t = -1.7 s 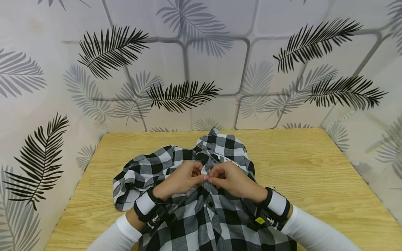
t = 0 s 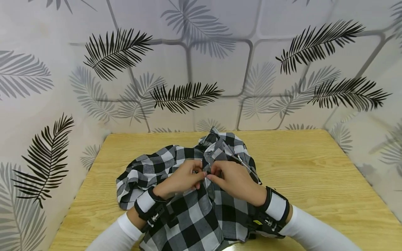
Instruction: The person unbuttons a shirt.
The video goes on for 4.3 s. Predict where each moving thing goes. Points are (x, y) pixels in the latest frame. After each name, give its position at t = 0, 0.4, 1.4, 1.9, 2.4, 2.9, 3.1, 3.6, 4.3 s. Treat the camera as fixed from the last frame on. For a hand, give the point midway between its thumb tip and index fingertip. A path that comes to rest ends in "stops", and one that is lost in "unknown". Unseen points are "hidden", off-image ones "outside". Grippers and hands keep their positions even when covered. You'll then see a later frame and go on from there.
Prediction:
left hand: (205, 171) (204, 174) (206, 174) (204, 173) (207, 169) (209, 168) (211, 172) (206, 165) (196, 206)
right hand: (210, 172) (210, 174) (209, 176) (209, 176) (212, 167) (215, 156) (217, 152) (225, 163) (232, 225)

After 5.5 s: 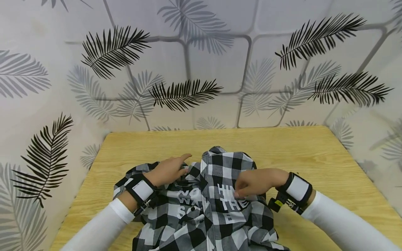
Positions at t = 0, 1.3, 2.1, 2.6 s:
left hand: (193, 162) (192, 163) (194, 146) (190, 153)
right hand: (235, 188) (228, 162) (233, 149) (230, 158)

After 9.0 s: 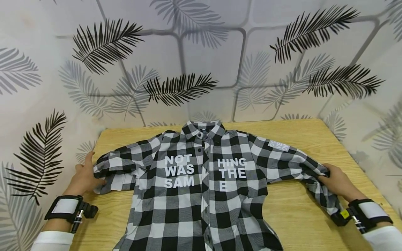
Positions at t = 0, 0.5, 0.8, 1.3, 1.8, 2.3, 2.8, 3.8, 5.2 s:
left hand: (108, 162) (124, 161) (133, 173) (134, 180) (135, 153) (139, 157) (166, 170) (180, 151) (199, 135)
right hand: (311, 168) (312, 168) (311, 168) (309, 164) (298, 164) (293, 163) (252, 176) (245, 156) (210, 134)

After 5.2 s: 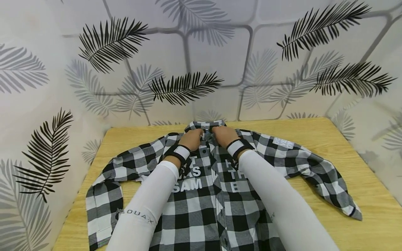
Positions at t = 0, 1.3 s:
left hand: (203, 134) (188, 168)
right hand: (215, 133) (241, 164)

